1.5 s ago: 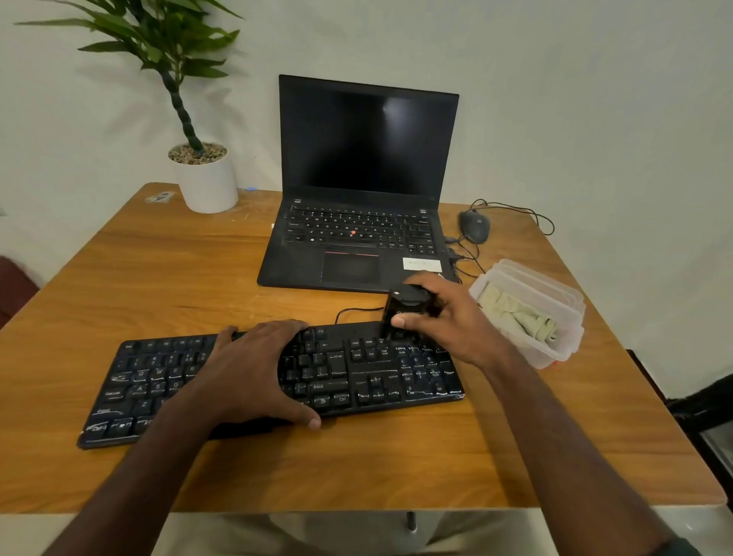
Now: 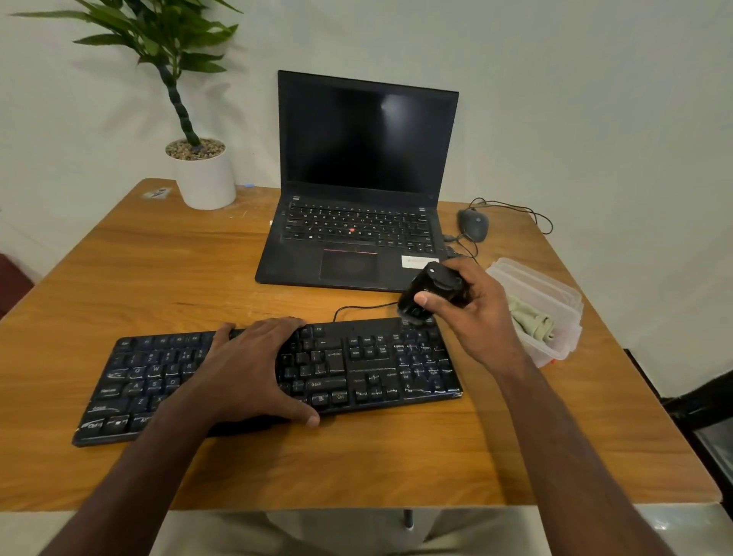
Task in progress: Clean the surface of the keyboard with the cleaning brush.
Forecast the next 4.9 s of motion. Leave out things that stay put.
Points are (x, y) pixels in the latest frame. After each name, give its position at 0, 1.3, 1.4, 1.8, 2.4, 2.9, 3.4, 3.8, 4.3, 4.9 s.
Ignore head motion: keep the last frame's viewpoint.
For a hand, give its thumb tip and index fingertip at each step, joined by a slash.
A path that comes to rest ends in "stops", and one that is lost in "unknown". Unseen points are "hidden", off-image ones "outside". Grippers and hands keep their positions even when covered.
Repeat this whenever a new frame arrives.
black cleaning brush: (431, 291) (415, 309) (421, 303) (444, 300) (351, 324) (200, 354) (162, 358) (132, 362) (111, 369) (172, 348)
black external keyboard: (275, 376) (275, 376) (276, 375) (275, 377) (317, 390) (314, 393) stops
left hand: (320, 419)/(305, 314) (321, 420)/(304, 315) (321, 419)/(305, 314) (321, 420)/(305, 315) (211, 429)/(194, 323) (152, 485)/(137, 357) (149, 475)/(134, 355) (152, 471)/(137, 356) (154, 470)/(144, 363) (150, 474)/(136, 354)
right hand: (419, 297)/(428, 277) (399, 309)/(417, 297) (408, 304)/(425, 293) (430, 307)/(440, 285) (338, 331)/(341, 304) (183, 366)/(188, 340) (146, 368)/(148, 341) (114, 377)/(119, 350) (93, 387)/(97, 356) (153, 360)/(153, 336)

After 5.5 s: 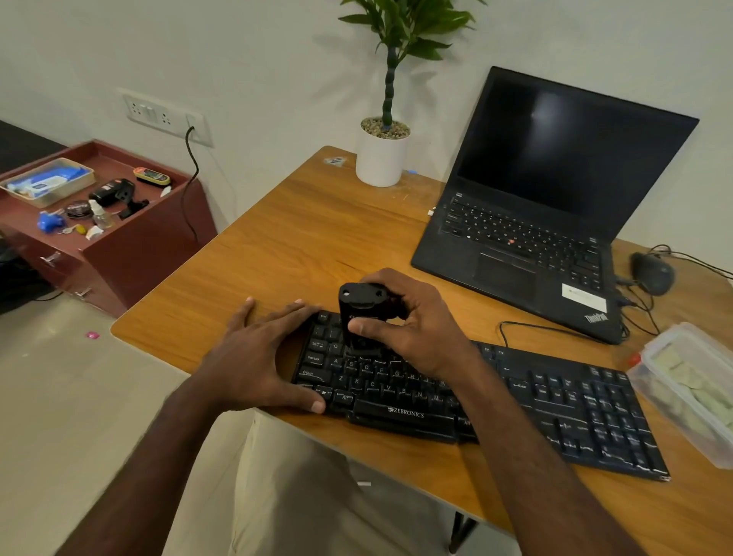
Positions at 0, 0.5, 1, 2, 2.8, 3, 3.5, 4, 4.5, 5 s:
black cleaning brush: (365, 315) (346, 307) (356, 319) (413, 330) (410, 312) (363, 318) (376, 318) (421, 314) (485, 338) (486, 344)
right hand: (351, 323)/(355, 297) (332, 315)/(334, 291) (341, 328)/(343, 302) (398, 338)/(401, 313) (398, 315)/(405, 294) (348, 325)/(356, 306) (359, 325)/(370, 308) (409, 317)/(419, 295) (475, 339)/(479, 316) (473, 351)/(476, 322)

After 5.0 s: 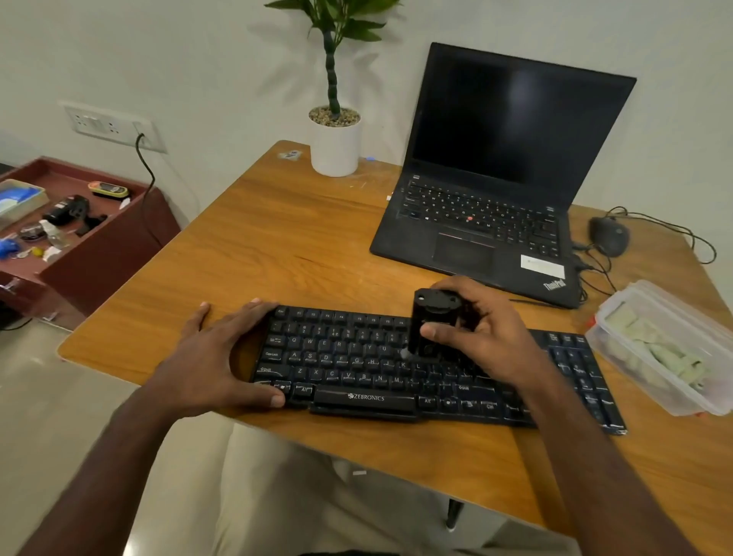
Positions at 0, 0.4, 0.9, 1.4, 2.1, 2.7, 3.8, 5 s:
black cleaning brush: (435, 322) (416, 316) (446, 307) (471, 320) (489, 317) (486, 311) (514, 314) (510, 313)
black external keyboard: (429, 367) (432, 368) (430, 368) (428, 368) (430, 359) (428, 355) (425, 352) (418, 338)
left hand: (280, 400)/(277, 298) (280, 401)/(277, 299) (280, 400)/(277, 299) (278, 402)/(280, 300) (282, 379)/(285, 285) (285, 360)/(284, 284) (422, 398)/(419, 291) (424, 385)/(424, 286)
right hand: (423, 330)/(424, 302) (405, 320)/(408, 294) (432, 311)/(439, 285) (462, 326)/(459, 300) (476, 319)/(480, 290) (475, 310)/(480, 283) (501, 317)/(506, 291) (497, 316)/(502, 292)

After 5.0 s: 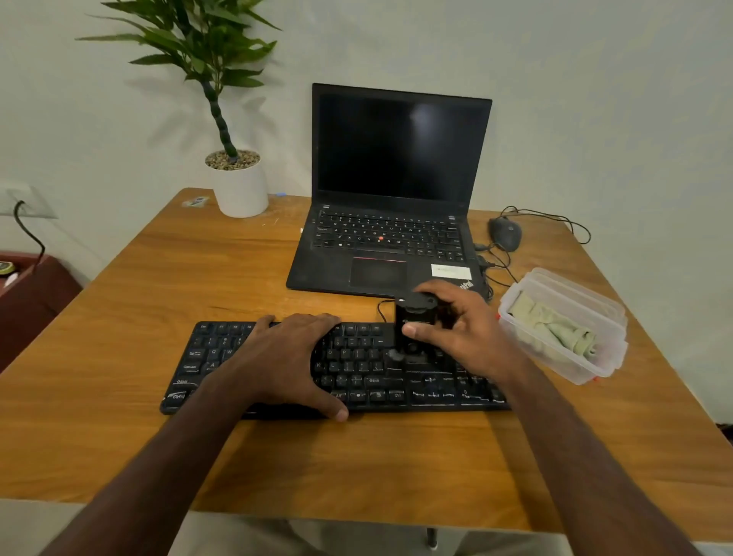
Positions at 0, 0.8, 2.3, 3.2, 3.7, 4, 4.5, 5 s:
black cleaning brush: (417, 324) (427, 325) (439, 316) (460, 315) (493, 318) (475, 309) (454, 309) (490, 311)
black external keyboard: (340, 367) (341, 367) (341, 355) (332, 348) stops
left hand: (349, 414)/(340, 313) (350, 413)/(337, 309) (375, 395)/(338, 336) (368, 386)/(330, 328) stops
right hand: (406, 330)/(407, 305) (419, 329)/(420, 303) (428, 320)/(430, 292) (452, 320)/(452, 292) (485, 321)/(488, 297) (471, 315)/(472, 290) (449, 318)/(452, 291) (481, 312)/(483, 285)

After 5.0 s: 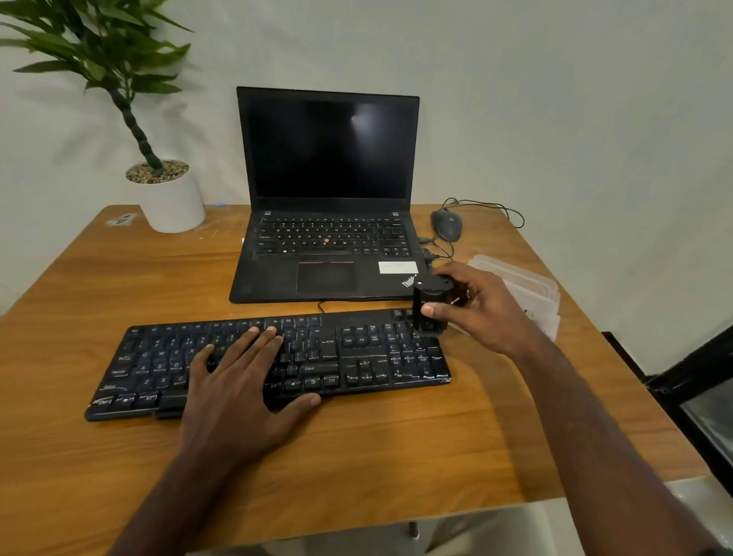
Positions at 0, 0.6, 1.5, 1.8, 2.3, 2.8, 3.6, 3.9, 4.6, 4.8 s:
black cleaning brush: (433, 303) (427, 302) (435, 301) (401, 311) (433, 297) (401, 306) (380, 296) (268, 316) (86, 362) (120, 355)
black external keyboard: (275, 359) (276, 359) (275, 359) (276, 360) (275, 359) (276, 358) (278, 358) (281, 359) (287, 370) (290, 371)
left hand: (319, 392)/(277, 339) (318, 392)/(277, 339) (317, 392)/(277, 338) (318, 391)/(278, 341) (318, 392)/(278, 338) (318, 391)/(278, 339) (255, 380)/(219, 324) (137, 394)/(112, 350) (135, 433)/(129, 355) (141, 432)/(122, 345)
right hand: (425, 304)/(425, 278) (421, 305)/(420, 280) (429, 306)/(427, 282) (396, 317)/(395, 292) (427, 301)/(423, 276) (396, 311)/(394, 287) (375, 302)/(378, 274) (257, 323)/(260, 288) (71, 368)/(73, 333) (106, 362)/(101, 333)

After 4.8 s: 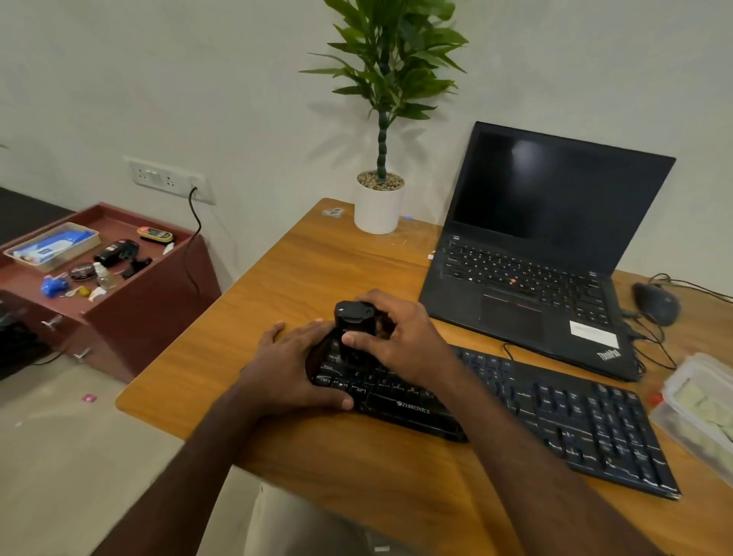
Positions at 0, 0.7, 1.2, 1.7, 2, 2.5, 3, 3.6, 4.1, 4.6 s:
black cleaning brush: (356, 331) (379, 336) (394, 331) (413, 326) (428, 344) (436, 339) (507, 365) (524, 371) (517, 369) (535, 364)
left hand: (351, 401)/(339, 319) (353, 393)/(337, 314) (353, 394)/(337, 314) (352, 392)/(338, 314) (352, 393)/(338, 313) (351, 392)/(337, 314) (353, 391)/(340, 316) (352, 392)/(339, 316) (353, 393)/(341, 317) (455, 427)/(423, 314)
right hand: (346, 333)/(348, 308) (369, 339)/(369, 315) (383, 334)/(384, 309) (405, 327)/(408, 303) (419, 347)/(417, 321) (429, 342)/(432, 317) (495, 360)/(494, 336) (517, 371)/(511, 344) (508, 371)/(506, 345) (526, 364)/(529, 338)

